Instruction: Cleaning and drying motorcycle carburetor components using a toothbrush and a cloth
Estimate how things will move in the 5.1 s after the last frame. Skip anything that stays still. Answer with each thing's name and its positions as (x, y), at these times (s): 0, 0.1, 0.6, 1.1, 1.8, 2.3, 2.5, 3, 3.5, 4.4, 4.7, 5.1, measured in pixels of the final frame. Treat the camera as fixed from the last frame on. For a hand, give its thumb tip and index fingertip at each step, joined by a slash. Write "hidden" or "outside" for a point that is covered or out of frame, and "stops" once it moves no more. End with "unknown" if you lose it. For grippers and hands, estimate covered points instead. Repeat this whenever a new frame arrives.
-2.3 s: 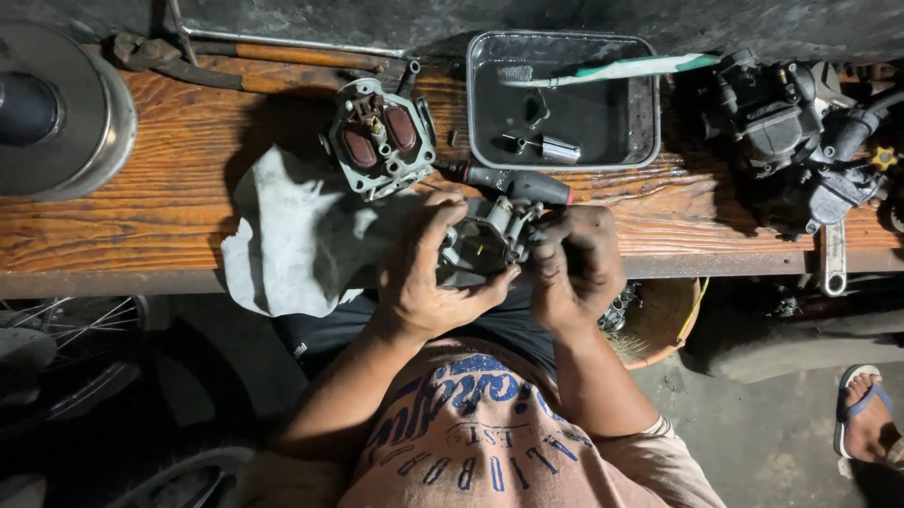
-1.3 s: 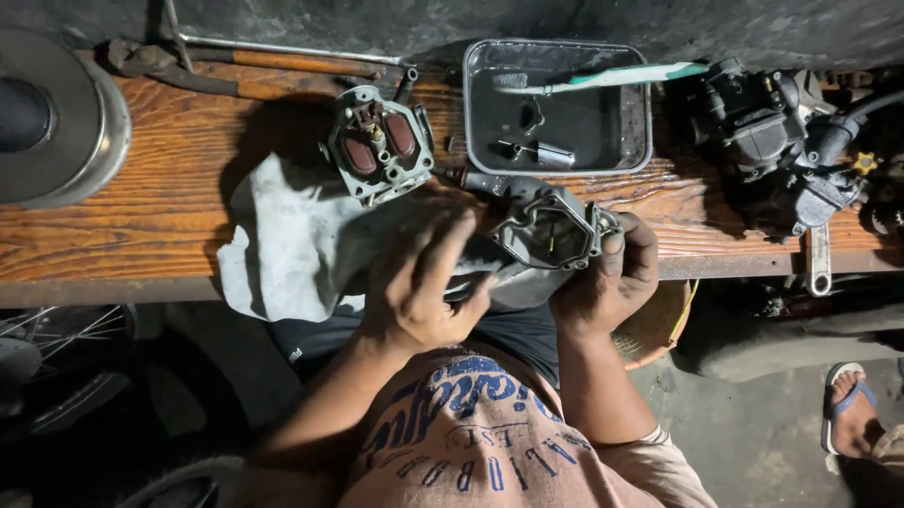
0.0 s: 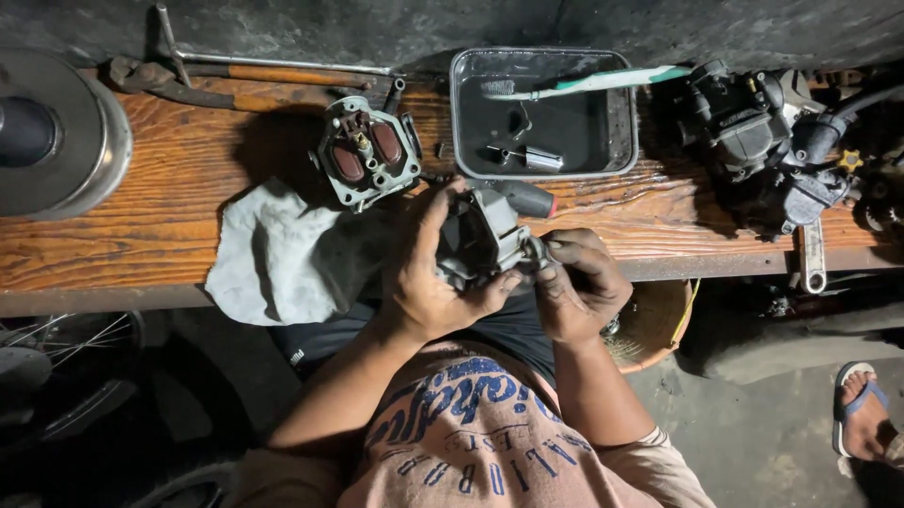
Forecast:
metal carburetor float bowl: (484, 237) (483, 241) (481, 257) (471, 257) (479, 258) stops
left hand: (517, 277)/(463, 188) (505, 288)/(460, 186) (502, 298)/(485, 202) (493, 296)/(476, 205) (499, 297)/(487, 212) (506, 297)/(485, 208) (502, 297)/(480, 205) (496, 301)/(484, 211) (489, 298)/(491, 213) (480, 301)/(492, 209) (472, 297)/(495, 211) (470, 297)/(500, 212)
right hand: (545, 266)/(555, 250) (568, 259)/(573, 244) (533, 279)/(522, 263) (512, 310)/(510, 272) (518, 320)/(522, 292) (570, 274)/(547, 268) (523, 282)/(527, 265) (529, 249)/(528, 245) (518, 253)/(514, 216) (543, 249)/(546, 239) (501, 267)/(523, 232) (504, 254)/(523, 232)

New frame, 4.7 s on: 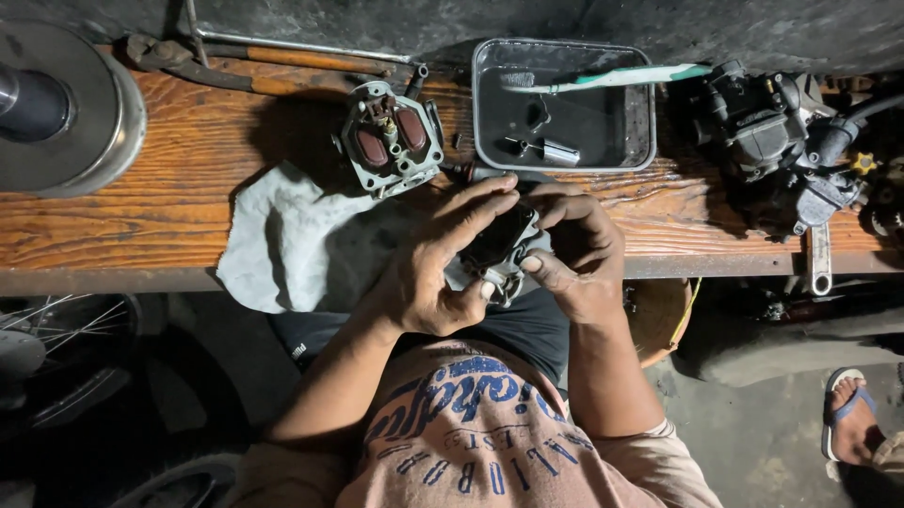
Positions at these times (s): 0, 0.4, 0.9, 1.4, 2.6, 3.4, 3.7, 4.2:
metal carburetor float bowl: (501, 248) (504, 244) (509, 232) (496, 233) (485, 232) (493, 233) (492, 234) (476, 229)
left hand: (497, 285)/(523, 199) (493, 286)/(527, 201) (513, 276)/(520, 187) (513, 264)/(521, 199) (502, 266)/(506, 207) (506, 275)/(515, 211) (505, 277)/(516, 212) (496, 264)/(504, 205)
right hand: (523, 258)/(544, 224) (525, 245)/(544, 224) (532, 249)/(549, 242) (526, 246)/(538, 242) (512, 257)/(519, 225) (535, 238)/(536, 235) (529, 230)/(536, 219) (524, 254)/(514, 226)

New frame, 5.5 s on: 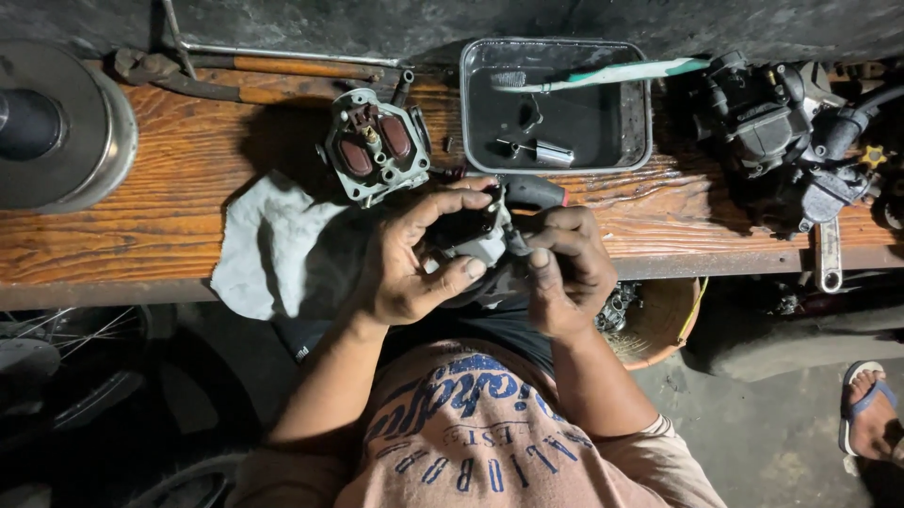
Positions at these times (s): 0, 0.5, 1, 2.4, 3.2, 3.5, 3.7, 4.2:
metal carburetor float bowl: (468, 231) (479, 230) (483, 235) (487, 231) (484, 236) (483, 241) stops
left hand: (485, 264)/(491, 204) (494, 266)/(496, 205) (499, 270)/(504, 211) (503, 265)/(506, 206) (498, 267)/(503, 211) (500, 274)/(506, 219) (492, 275)/(491, 215) (492, 273)/(492, 222)
right hand: (539, 251)/(530, 240) (510, 255)/(526, 234) (529, 233)/(531, 231) (536, 255)/(543, 246) (531, 228)/(536, 230) (544, 219)/(546, 222) (553, 227)/(553, 225) (519, 239)/(534, 232)

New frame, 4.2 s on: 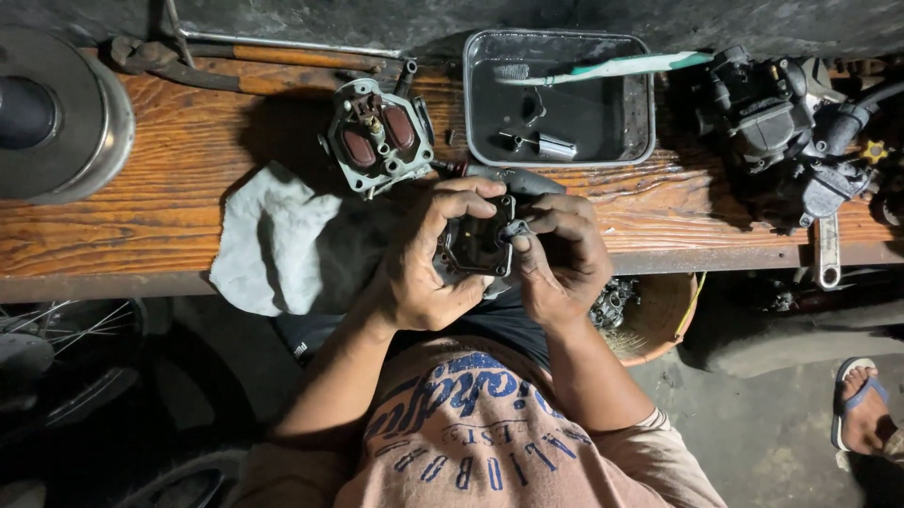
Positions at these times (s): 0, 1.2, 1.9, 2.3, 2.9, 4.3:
metal carburetor float bowl: (480, 238) (506, 233) (506, 225) (501, 228) (497, 219) (504, 215)
left hand: (495, 267)/(496, 216) (503, 256)/(502, 196) (501, 273)/(493, 184) (509, 275)/(486, 184) (513, 254)/(484, 190) (513, 253)/(482, 185)
right hand: (522, 234)/(537, 227) (533, 233)/(550, 230) (532, 244)/(548, 243) (565, 234)/(575, 229) (532, 254)/(528, 219) (564, 247)/(565, 226)

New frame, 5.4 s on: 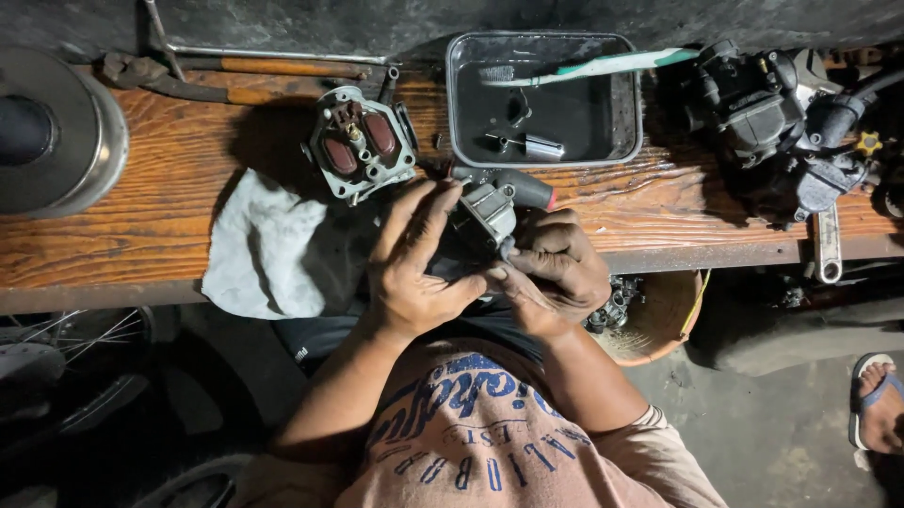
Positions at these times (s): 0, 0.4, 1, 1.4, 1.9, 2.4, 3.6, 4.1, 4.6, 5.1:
metal carburetor float bowl: (484, 219) (487, 227) (477, 220) (489, 231) (476, 228) (483, 227) (488, 231) (500, 234) (494, 238) (476, 259)
left hand: (495, 257)/(454, 193) (498, 265)/(473, 201) (485, 260)/(449, 191) (493, 259)/(489, 210) (474, 255)/(472, 201) (477, 256)/(465, 196) (492, 261)/(477, 199) (485, 292)/(480, 200) (500, 301)/(475, 198) (478, 311)/(486, 213)
right hand: (496, 260)/(509, 255) (533, 240)/(528, 213) (511, 256)/(507, 237) (566, 239)/(551, 211) (501, 268)/(494, 216) (543, 276)/(527, 265) (485, 295)/(521, 220) (495, 298)/(529, 240) (524, 278)/(523, 248) (531, 240)/(555, 224)

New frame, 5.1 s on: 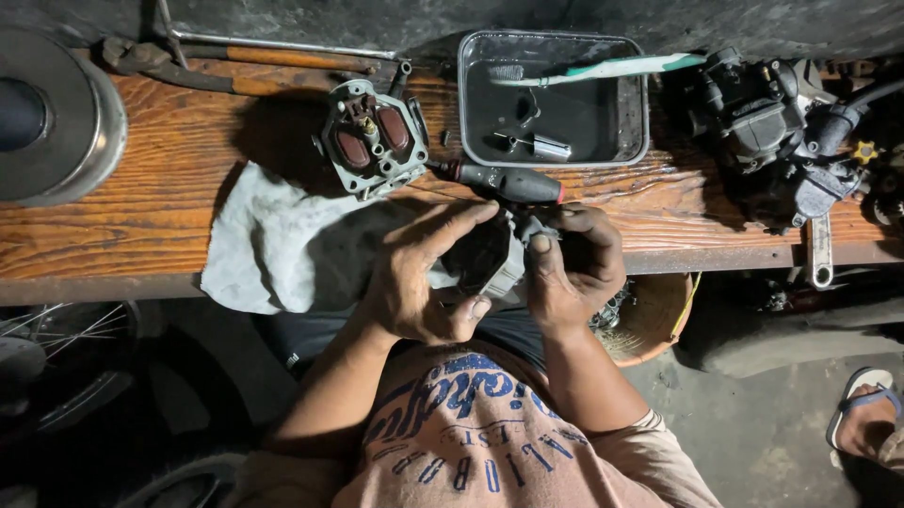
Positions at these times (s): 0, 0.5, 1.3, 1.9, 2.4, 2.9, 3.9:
metal carburetor float bowl: (490, 257) (472, 255) (472, 254) (470, 255) (473, 254) (481, 259) (476, 262)
left hand: (490, 309)/(501, 211) (482, 306)/(489, 215) (461, 291)/(481, 219) (456, 278)/(474, 210) (454, 291)/(472, 229) (479, 308)/(497, 223) (478, 313)/(504, 225)
right hand: (541, 240)/(564, 224) (525, 252)/(517, 239) (514, 264)/(505, 226) (505, 264)/(510, 250) (531, 268)/(534, 256) (527, 242)/(556, 225) (513, 252)/(517, 229)

